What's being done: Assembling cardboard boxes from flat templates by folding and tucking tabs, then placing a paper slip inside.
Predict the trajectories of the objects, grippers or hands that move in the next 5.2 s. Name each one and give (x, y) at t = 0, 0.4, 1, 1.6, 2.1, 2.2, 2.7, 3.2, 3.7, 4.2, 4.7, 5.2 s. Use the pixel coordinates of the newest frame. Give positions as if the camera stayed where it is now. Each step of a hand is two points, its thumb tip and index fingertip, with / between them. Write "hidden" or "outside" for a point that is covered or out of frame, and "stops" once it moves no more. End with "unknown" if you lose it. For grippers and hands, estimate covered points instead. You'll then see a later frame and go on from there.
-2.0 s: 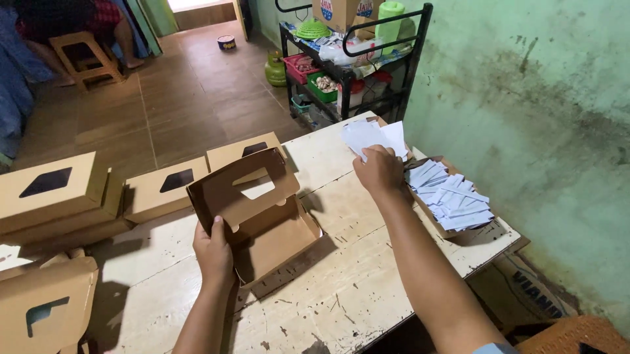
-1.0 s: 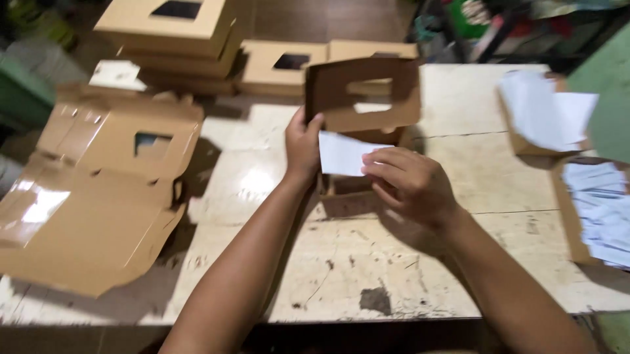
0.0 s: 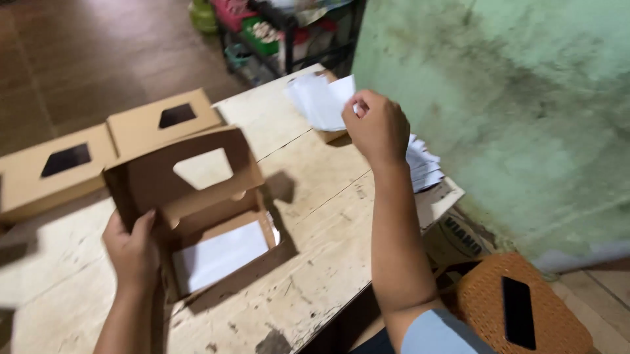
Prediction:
brown cardboard box with window lid: (197, 218) (189, 213) (191, 213) (213, 211) (213, 197) (206, 195) (209, 206) (196, 213) (194, 208) (199, 200) (197, 194) (200, 185)
white paper sheet: (222, 256) (222, 256) (222, 256) (222, 256) (222, 256) (222, 256) (222, 256) (222, 256) (222, 256) (203, 215) (203, 217) hidden
small narrow paper slip: hidden hidden hidden (232, 139) (180, 289) (165, 291) (165, 291) (165, 291) (165, 291) hidden hidden hidden
left hand: (149, 213)/(147, 207) (142, 214)/(144, 215) (144, 215)/(143, 215) (156, 211)/(147, 196) (150, 206)/(151, 197) (147, 206)/(150, 198) (148, 215)/(122, 179) (100, 216)/(74, 196) (91, 218)/(67, 199) (135, 210)/(121, 199) (148, 220)/(143, 203) (166, 233)/(158, 197)
right hand: (354, 106)/(352, 115) (364, 125)/(368, 111) (392, 120)/(375, 96) (277, 135)/(265, 130) (207, 275)/(219, 268) (207, 238)/(219, 234) (246, 138)/(245, 129) (234, 151)/(240, 145) (260, 179)/(262, 179) (244, 185)/(228, 147) (257, 211)/(220, 155) (258, 195)/(221, 160)

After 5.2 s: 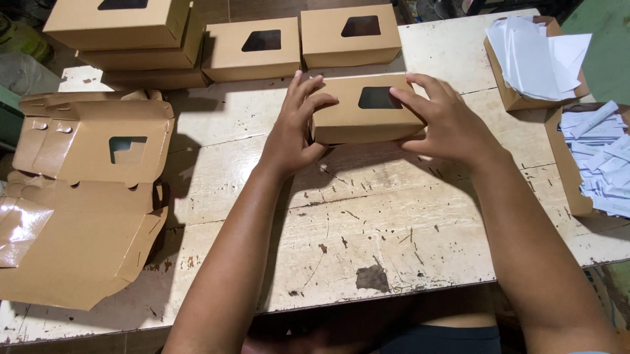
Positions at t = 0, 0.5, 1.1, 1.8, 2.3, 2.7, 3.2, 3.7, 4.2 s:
brown cardboard box with window lid: (367, 110) (381, 107) (399, 115) (399, 113) (398, 113) (398, 114) (399, 113) (400, 111) (377, 119)
left hand: (321, 139)/(334, 103) (340, 150)/(336, 82) (348, 149)/(348, 141) (349, 148)/(350, 144) (346, 145)/(348, 143) (346, 147)/(344, 150) (346, 145)/(346, 143) (344, 140)/(343, 141) (346, 126)/(325, 79)
right hand: (409, 147)/(395, 94) (398, 148)/(390, 98) (386, 160)/(380, 107) (382, 160)/(368, 108) (392, 156)/(368, 109) (389, 156)/(366, 109) (373, 157)/(362, 106) (367, 152)/(364, 102) (383, 113)/(395, 77)

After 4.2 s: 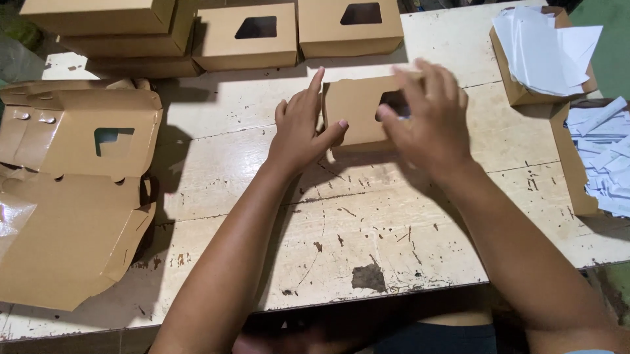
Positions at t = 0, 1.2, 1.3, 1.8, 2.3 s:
brown cardboard box with window lid: (376, 112) (354, 135) (357, 138) outside outside
left hand: (343, 120)/(322, 70) (316, 116)/(322, 99) (316, 110)/(325, 101) (313, 99)/(331, 89) (317, 102)/(334, 93)
right hand: (383, 106)/(396, 68) (367, 188)/(360, 96) (370, 184)/(361, 103) (457, 3)/outside (466, 27)/outside

